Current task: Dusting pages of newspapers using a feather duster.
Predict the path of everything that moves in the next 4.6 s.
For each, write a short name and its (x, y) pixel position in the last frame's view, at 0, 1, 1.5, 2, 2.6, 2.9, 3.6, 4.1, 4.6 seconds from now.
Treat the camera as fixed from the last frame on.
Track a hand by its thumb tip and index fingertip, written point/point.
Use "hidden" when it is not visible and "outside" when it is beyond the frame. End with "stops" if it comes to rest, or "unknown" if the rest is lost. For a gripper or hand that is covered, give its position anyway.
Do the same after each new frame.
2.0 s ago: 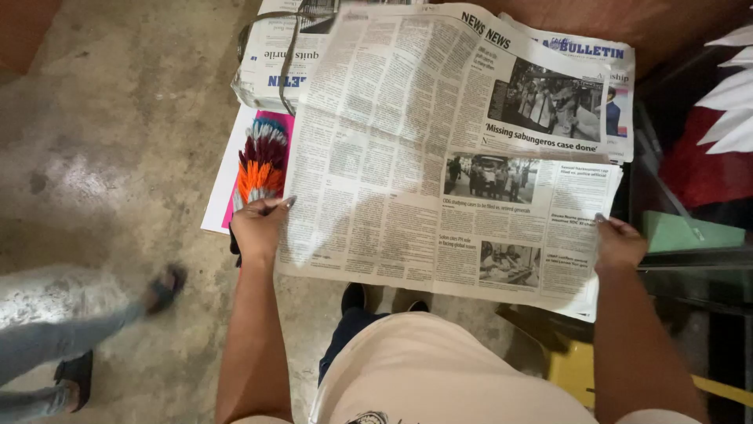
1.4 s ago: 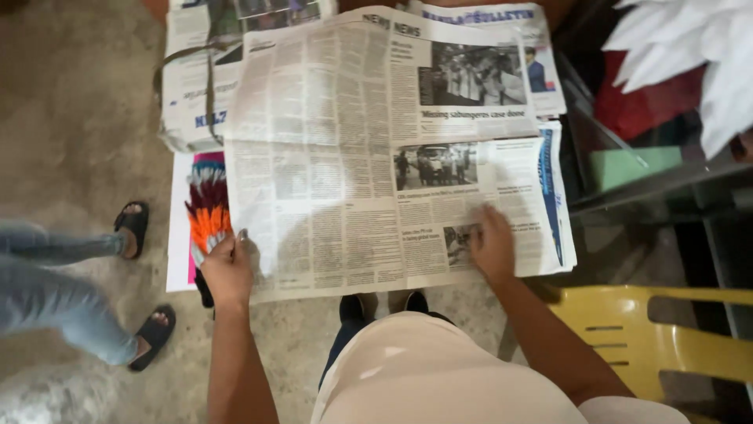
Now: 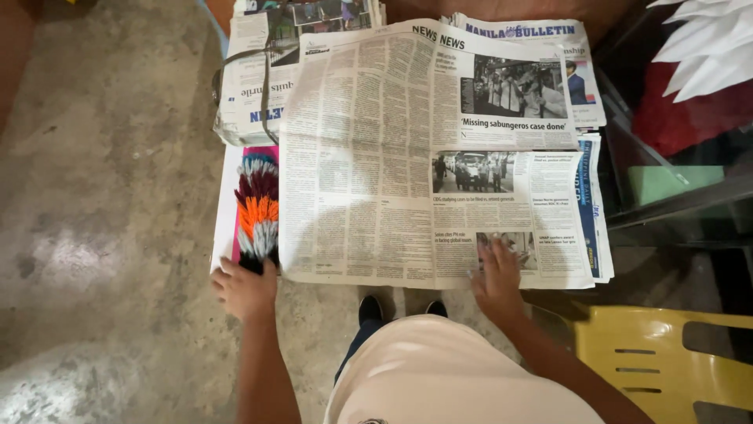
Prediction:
multicolored feather duster: (258, 224) (452, 169) (503, 238) (484, 240) (434, 164) (425, 200) (367, 269) (339, 177) (317, 107)
left hand: (269, 262)/(224, 259) (342, 212)/(317, 192) (281, 230)/(288, 241) (282, 231)/(290, 240) (462, 268)/(451, 243) (386, 280)/(385, 272) (325, 340)/(323, 329) (300, 262)/(303, 244) (294, 190)/(295, 183)
right hand: (472, 273)/(480, 242) (480, 273)/(480, 249) (542, 345)/(531, 312) (530, 343)/(520, 315) (439, 268)/(443, 241) (451, 278)/(450, 245) (471, 272)/(470, 245) stops

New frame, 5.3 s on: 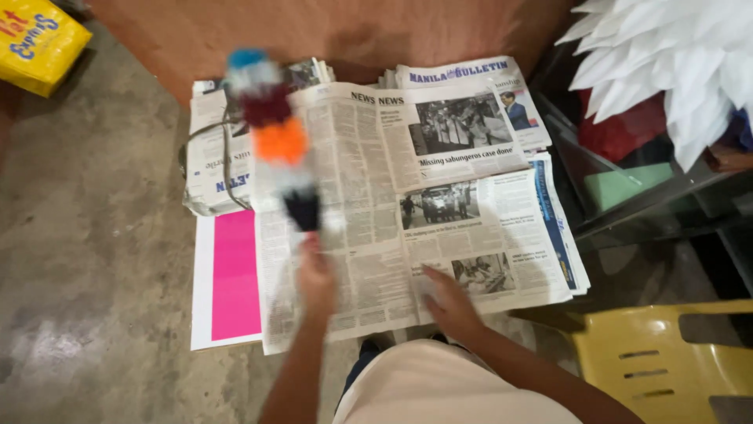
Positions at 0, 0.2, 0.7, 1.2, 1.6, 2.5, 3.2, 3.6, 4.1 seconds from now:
multicolored feather duster: (286, 159) (389, 167) (440, 151) (436, 175) (504, 133) (231, 262) (243, 270) stops
left hand: (330, 262)/(316, 240) (401, 256)/(404, 251) (437, 316)/(435, 281) (434, 314)/(436, 281) (455, 294)/(444, 271) (230, 334)/(224, 331) (474, 310)/(479, 281) (527, 231)/(510, 236) (530, 245)/(508, 244)
right hand: (426, 298)/(422, 268) (404, 290)/(401, 266) (482, 255)/(477, 222) (505, 260)/(490, 229) (521, 254)/(518, 208) (543, 293)/(562, 282) (552, 267)/(553, 270) (525, 270)/(536, 267) (520, 277)/(531, 273)

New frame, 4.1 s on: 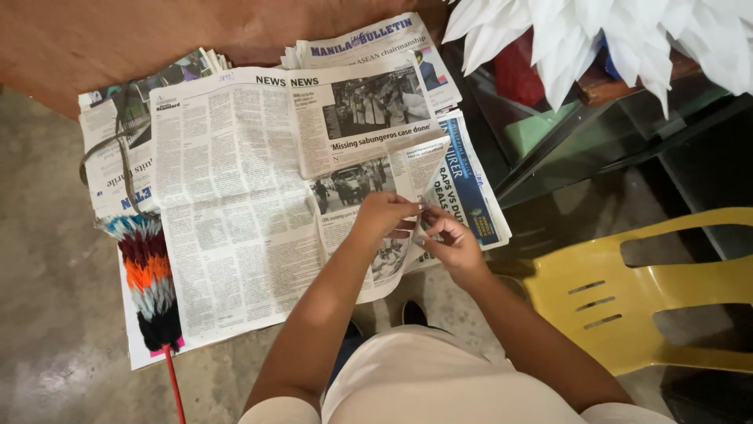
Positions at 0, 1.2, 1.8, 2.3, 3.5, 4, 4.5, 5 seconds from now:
left hand: (424, 208)/(411, 209) (430, 226)/(419, 223) (431, 232)/(421, 226) (431, 233)/(421, 226) (428, 267)/(423, 249) (431, 267)/(427, 255) (428, 263)/(422, 259) (422, 265)/(415, 261)
right hand: (417, 242)/(427, 236) (434, 243)/(442, 226) (435, 246)/(444, 226) (433, 248)/(442, 226) (430, 248)/(441, 225) (433, 241)/(437, 219) (436, 245)/(438, 234) (449, 236)/(445, 234)

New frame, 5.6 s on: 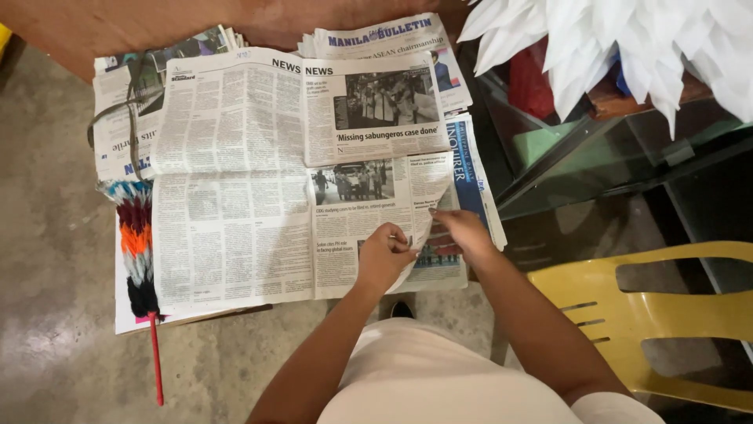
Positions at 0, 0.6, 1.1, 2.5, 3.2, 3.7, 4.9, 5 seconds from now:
left hand: (415, 255)/(403, 245) (428, 227)/(417, 229) (423, 236)/(419, 236) (421, 242)/(419, 246) (400, 214)/(394, 214) (195, 251)/(190, 242) (188, 317)/(188, 317) (188, 317)/(192, 317)
right hand: (432, 210)/(436, 219) (438, 226)/(438, 227) (437, 225)/(436, 231) (433, 224)/(435, 229) (453, 186)/(455, 188) (460, 151)/(470, 159) (429, 96)/(419, 85) (432, 108)/(423, 99)

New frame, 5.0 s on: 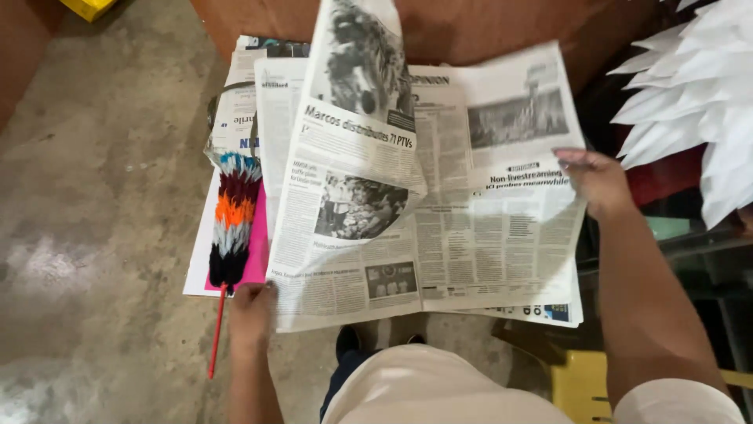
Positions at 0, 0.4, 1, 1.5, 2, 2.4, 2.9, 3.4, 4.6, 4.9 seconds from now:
open Manila Standard newspaper: (421, 196) (404, 198) (411, 198) (411, 193) (409, 193) (408, 184) (411, 200) (412, 197) stops
left hand: (268, 290)/(268, 291) (287, 176)/(279, 187) (272, 174)/(269, 172) (270, 172)/(264, 175) (270, 184)/(264, 183) (410, 201)/(404, 163) (410, 234)/(407, 197) (413, 241)/(410, 205) (283, 210)/(285, 207) (266, 185)/(268, 181)
right hand: (567, 170)/(561, 159) (563, 165)/(555, 152) (588, 195)/(581, 180) (599, 196)/(591, 183) (582, 191)/(576, 176) (592, 164)/(581, 148) (546, 195)/(544, 164) (454, 180)/(448, 148) (561, 188)/(560, 160) (558, 200)/(558, 167)

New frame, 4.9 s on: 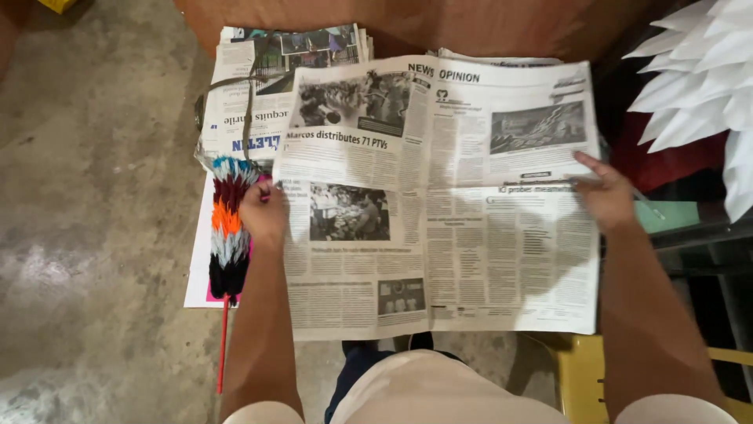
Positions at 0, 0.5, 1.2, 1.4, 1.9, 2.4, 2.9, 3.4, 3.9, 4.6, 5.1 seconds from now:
multicolored feather duster: (228, 237) (228, 237) (363, 129) (477, 158) (480, 281) (511, 271) (477, 161) (514, 144) (413, 236) (357, 270) (252, 222)
left hand: (275, 192)/(276, 187) (250, 308)/(217, 329) (378, 256)/(400, 254) (478, 287)/(478, 269) (449, 292)/(440, 252) (446, 294)/(441, 253) (446, 301)/(443, 257) (464, 289)/(444, 252) (384, 326)/(377, 320) (335, 367)/(329, 361) (261, 332)/(246, 318)
right hand: (579, 189)/(578, 155) (474, 291)/(478, 263) (414, 302)/(414, 263) (466, 301)/(465, 275) (522, 398)/(516, 355) (532, 383)/(537, 370) (508, 254)/(504, 226) (516, 259)/(523, 231) (455, 304)/(444, 279) (451, 305)/(440, 284) (450, 301)/(440, 280)

